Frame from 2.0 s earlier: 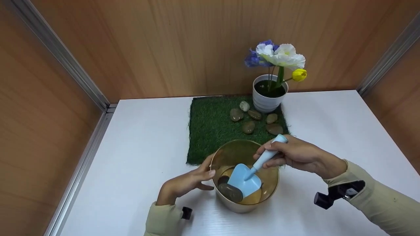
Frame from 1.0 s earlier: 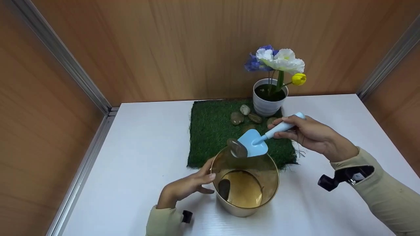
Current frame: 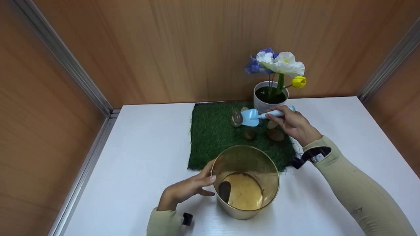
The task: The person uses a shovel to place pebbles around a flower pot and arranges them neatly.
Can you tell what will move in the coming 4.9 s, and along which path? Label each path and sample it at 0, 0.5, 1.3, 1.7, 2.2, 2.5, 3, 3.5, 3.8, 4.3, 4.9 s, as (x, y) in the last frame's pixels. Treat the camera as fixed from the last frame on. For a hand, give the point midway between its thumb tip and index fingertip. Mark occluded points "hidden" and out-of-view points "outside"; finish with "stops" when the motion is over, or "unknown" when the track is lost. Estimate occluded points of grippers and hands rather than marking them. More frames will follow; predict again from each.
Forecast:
light blue shovel: (254, 117) (252, 116) (251, 116) (251, 116) (250, 117) (251, 118) (259, 122) (269, 136) (264, 145) (250, 163) (239, 170)
right hand: (271, 107) (268, 109) (265, 112) (264, 109) (265, 109) (267, 110) (281, 114) (294, 123) (286, 131) (261, 151) (240, 166)

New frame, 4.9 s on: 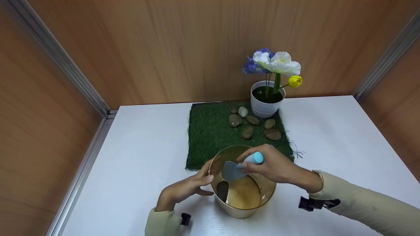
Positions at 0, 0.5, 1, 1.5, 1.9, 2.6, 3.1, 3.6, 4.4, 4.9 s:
light blue shovel: (236, 169) (233, 173) (233, 175) (237, 185) (239, 187) (240, 193) (239, 194) (239, 192) (245, 186) (246, 183)
dark oblong pebble: (222, 191) (222, 191) (223, 193) (227, 200) (227, 200) (227, 202) (229, 202) (230, 201) (230, 199) (229, 197)
right hand: (237, 165) (230, 169) (229, 169) (232, 173) (233, 174) (233, 179) (232, 179) (234, 174) (248, 164) (252, 160)

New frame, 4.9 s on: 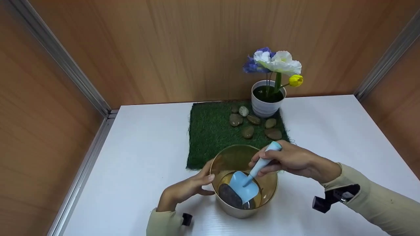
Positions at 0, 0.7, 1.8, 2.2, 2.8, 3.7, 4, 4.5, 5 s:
light blue shovel: (247, 183) (246, 180) (272, 139) (280, 130) (277, 137) (275, 138) (275, 139) (277, 140) (285, 131)
dark oblong pebble: (230, 196) (227, 191) (254, 141) (263, 130) (262, 135) (260, 136) stops
right hand: (252, 160) (254, 157) (291, 119) (299, 115) (293, 126) (290, 127) (290, 125) (295, 125) (306, 118)

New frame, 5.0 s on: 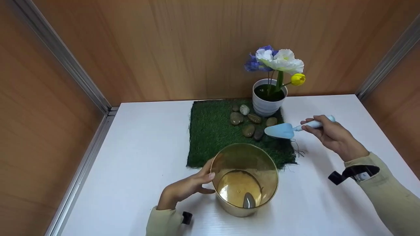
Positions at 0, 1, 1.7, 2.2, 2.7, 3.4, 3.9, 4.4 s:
light blue shovel: (286, 130) (262, 155) (249, 172) (249, 175) (251, 181) (252, 193) (248, 194) (248, 194)
right hand: (308, 118) (274, 136) (247, 167) (243, 174) (244, 179) (245, 184) (243, 186) (241, 182)

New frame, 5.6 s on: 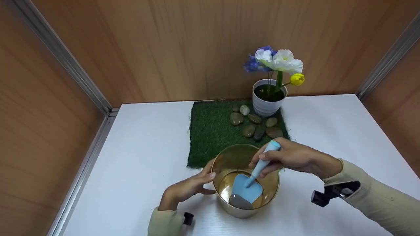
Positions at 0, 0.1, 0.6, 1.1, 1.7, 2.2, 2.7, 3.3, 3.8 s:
light blue shovel: (249, 184) (249, 183) (252, 183) (252, 180) (261, 156) (268, 126) (264, 123) (261, 129) (258, 129)
smooth gray pebble: (240, 202) (240, 201) (240, 199) (239, 196) (245, 166) (249, 131) (247, 123) (245, 127) (241, 129)
right hand: (253, 162) (254, 161) (260, 158) (263, 155) (278, 132) (288, 109) (282, 112) (275, 122) (272, 121)

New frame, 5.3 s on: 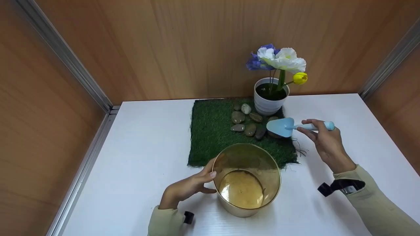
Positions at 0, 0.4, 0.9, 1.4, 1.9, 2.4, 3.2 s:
light blue shovel: (287, 128) (304, 128) (315, 126) (318, 129) stops
right hand: (305, 120) (322, 125) (321, 132) (314, 145) (315, 150) (312, 155) unknown

